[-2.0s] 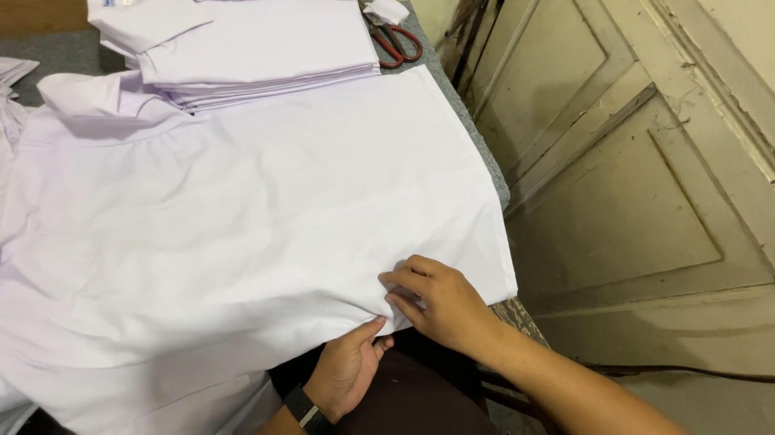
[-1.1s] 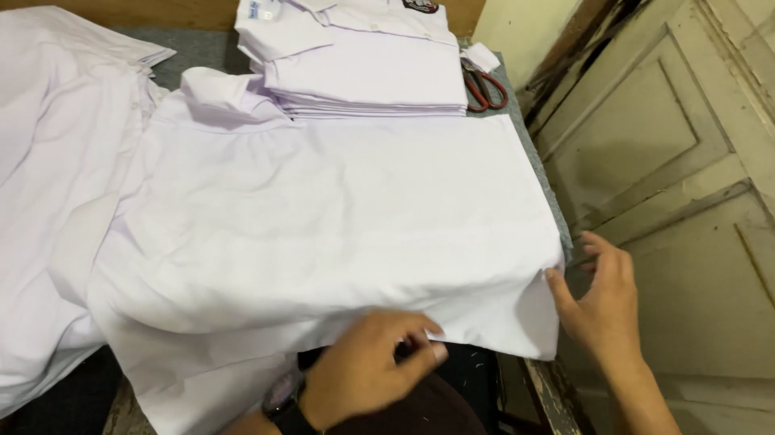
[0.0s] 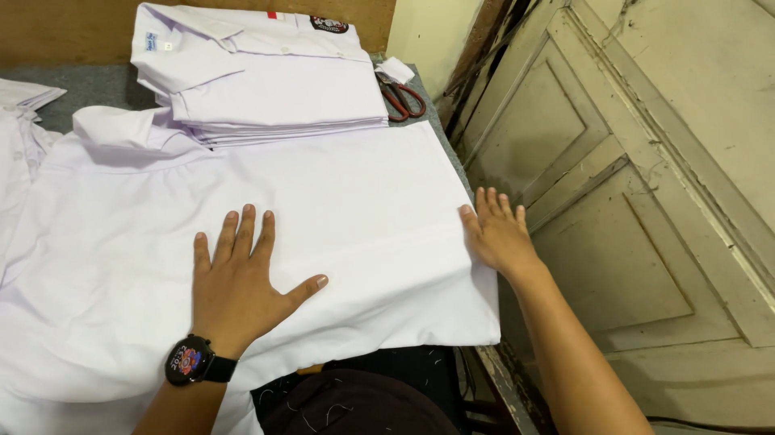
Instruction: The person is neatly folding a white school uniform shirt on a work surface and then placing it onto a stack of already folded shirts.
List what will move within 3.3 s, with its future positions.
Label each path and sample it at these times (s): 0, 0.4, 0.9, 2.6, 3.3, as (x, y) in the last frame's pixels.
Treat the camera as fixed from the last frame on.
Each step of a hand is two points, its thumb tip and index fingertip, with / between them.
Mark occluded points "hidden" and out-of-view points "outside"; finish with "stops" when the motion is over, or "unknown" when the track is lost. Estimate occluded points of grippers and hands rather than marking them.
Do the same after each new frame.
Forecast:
white short-sleeved uniform shirt: (254, 254) (254, 254) (267, 259) (288, 224) (291, 257)
left hand: (325, 280)/(267, 214) (339, 240)/(298, 189) (240, 190)/(204, 179) (103, 172)/(92, 169) (91, 167)/(44, 165)
right hand: (464, 205)/(481, 189) (351, 177)/(352, 148) (421, 132)/(426, 122) (420, 118)/(444, 113) (418, 124)/(437, 132)

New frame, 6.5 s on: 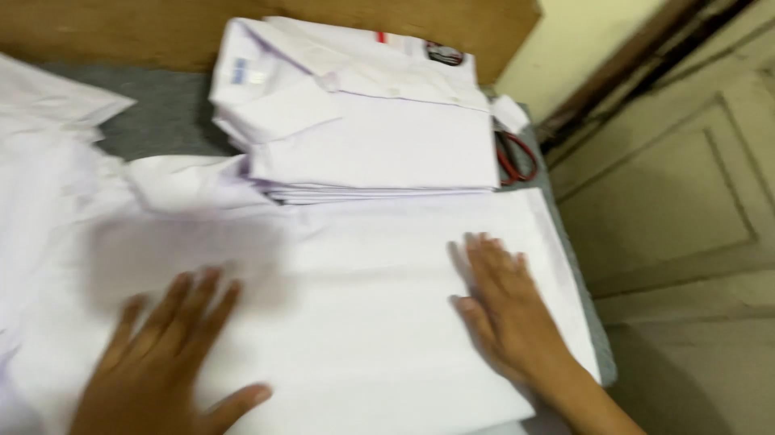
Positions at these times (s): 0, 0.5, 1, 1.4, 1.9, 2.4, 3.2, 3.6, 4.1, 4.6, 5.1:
white short-sleeved uniform shirt: (327, 326) (327, 326) (327, 326) (327, 326) (327, 326) (327, 326) (327, 326) (327, 326) (333, 339) (333, 338) (339, 367)
left hand: (255, 386)/(228, 284) (284, 348)/(235, 251) (230, 378)/(152, 292) (229, 385)/(153, 295) (221, 386)/(142, 300) (227, 389)/(159, 298) (304, 300)/(283, 226) (175, 267)/(148, 204) (93, 267)/(123, 246) (106, 284)/(120, 256) (79, 358)/(86, 345)
right hand: (468, 298)/(474, 245) (499, 244)/(519, 201) (463, 319)/(487, 257) (263, 352)/(249, 329) (234, 348)/(233, 344) (486, 277)/(493, 295) (462, 268)/(471, 212) (509, 244)/(517, 208) (521, 223)/(525, 195) (533, 242)/(544, 237) (561, 296)/(559, 282)

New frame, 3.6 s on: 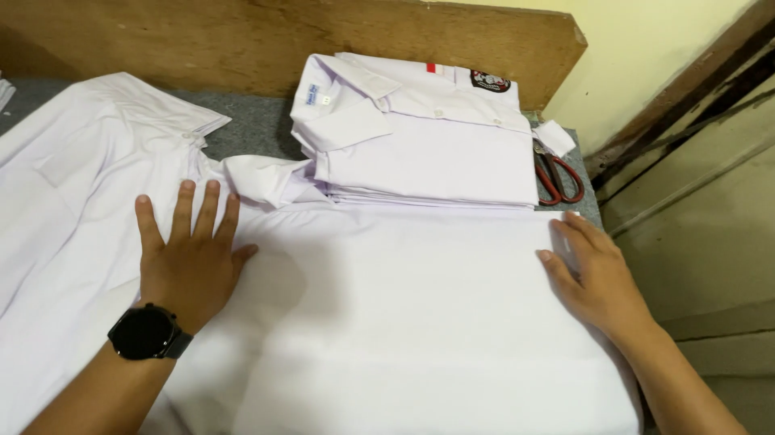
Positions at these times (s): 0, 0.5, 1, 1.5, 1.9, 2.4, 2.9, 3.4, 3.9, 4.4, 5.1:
white short-sleeved uniform shirt: (394, 338) (370, 321) (371, 322) (374, 353) (379, 356) (376, 365) (375, 360) (378, 363) (354, 356) (364, 356) (381, 353)
left hand: (248, 247)/(235, 193) (192, 236)/(214, 224) (198, 252)/(210, 231) (174, 304)/(179, 296) (201, 314)/(196, 268) (200, 302)/(199, 288) (107, 335)/(135, 295) (126, 289)/(164, 269) unknown
right hand: (545, 254)/(557, 222) (562, 238)/(568, 212) (573, 259)/(586, 255) (601, 314)/(599, 298) (629, 320)/(579, 285) (300, 315)/(325, 313) (381, 372)/(361, 359) (589, 343)/(571, 297) (598, 304)/(590, 295) (604, 259)/(591, 257) (452, 304)/(453, 249)

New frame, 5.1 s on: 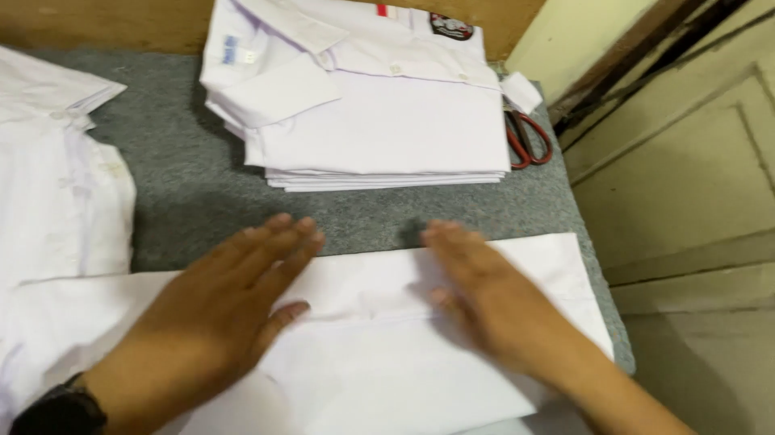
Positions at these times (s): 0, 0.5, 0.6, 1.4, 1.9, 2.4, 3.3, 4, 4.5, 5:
white short-sleeved uniform shirt: (333, 356) (333, 356) (333, 356) (336, 361) (309, 345) (317, 318) (349, 300) (349, 300) (349, 300) (369, 295)
left hand: (305, 308)/(315, 241) (351, 394)/(373, 280) (352, 396)/(372, 281) (97, 303)/(97, 297) (17, 262)/(11, 258) (91, 214)/(78, 216) (290, 264)/(277, 199) (122, 212)/(125, 187) (103, 204)/(94, 175) (206, 256)/(214, 218)
right hand: (432, 299)/(428, 236) (481, 293)/(508, 230) (497, 291)/(526, 232) (565, 258)/(565, 264) (591, 240)/(582, 240) (564, 210)/(575, 225) (466, 235)/(468, 189) (458, 243)/(488, 175) (225, 277)/(199, 220) (268, 326)/(256, 306)

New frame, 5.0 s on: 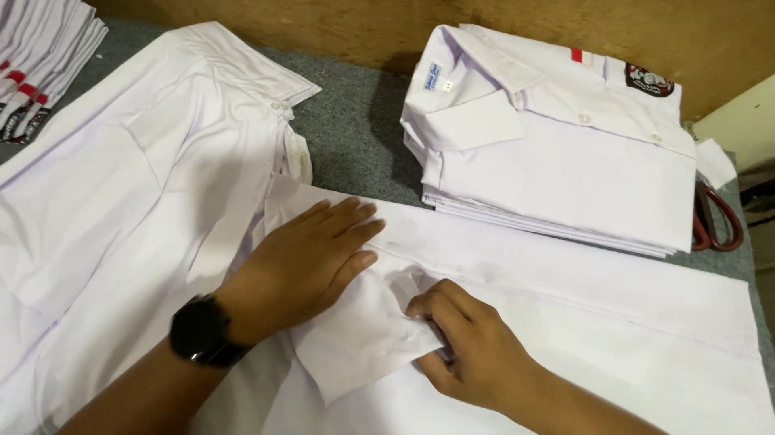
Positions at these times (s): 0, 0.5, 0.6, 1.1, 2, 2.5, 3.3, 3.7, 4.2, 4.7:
white short-sleeved uniform shirt: (496, 338) (519, 342) (523, 341) (513, 340) (488, 343) (504, 341) (491, 338) (493, 342) (491, 340) (484, 343)
left hand: (372, 260)/(380, 225) (399, 242)/(422, 215) (403, 243)/(423, 215) (411, 240)/(425, 216) (292, 392)/(321, 360) (311, 299)/(329, 240) (387, 315)/(420, 263) (273, 346)/(337, 291) (296, 347)/(320, 326) (296, 232)/(290, 206)
right hand: (412, 341)/(407, 320) (423, 320)/(422, 313) (417, 316)/(433, 314) (438, 349)/(425, 285) (425, 361)/(392, 325) (441, 330)/(391, 282) (422, 342)/(426, 343) (427, 342)/(406, 328) (437, 326)/(409, 312) (427, 243)/(430, 275)

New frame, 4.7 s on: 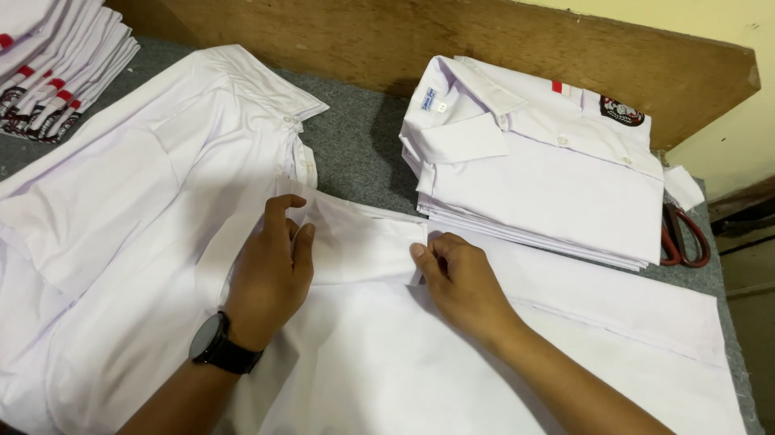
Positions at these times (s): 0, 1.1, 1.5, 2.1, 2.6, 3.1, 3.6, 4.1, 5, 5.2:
white short-sleeved uniform shirt: (472, 344) (476, 344) (476, 344) (476, 344) (476, 344) (476, 344) (499, 330) (504, 327) (513, 349) (513, 359)
left hand: (302, 231)/(298, 208) (353, 290)/(342, 230) (364, 261)/(323, 208) (373, 283)/(374, 223) (409, 262)/(380, 195) unknown
right hand: (421, 247)/(424, 278) (384, 290)/(390, 238) (384, 300)/(402, 238) (559, 334)/(594, 279) (650, 310)/(684, 271) outside/(769, 362) outside (740, 434)/(735, 429) (730, 417)/(728, 427) (727, 409)/(729, 418)

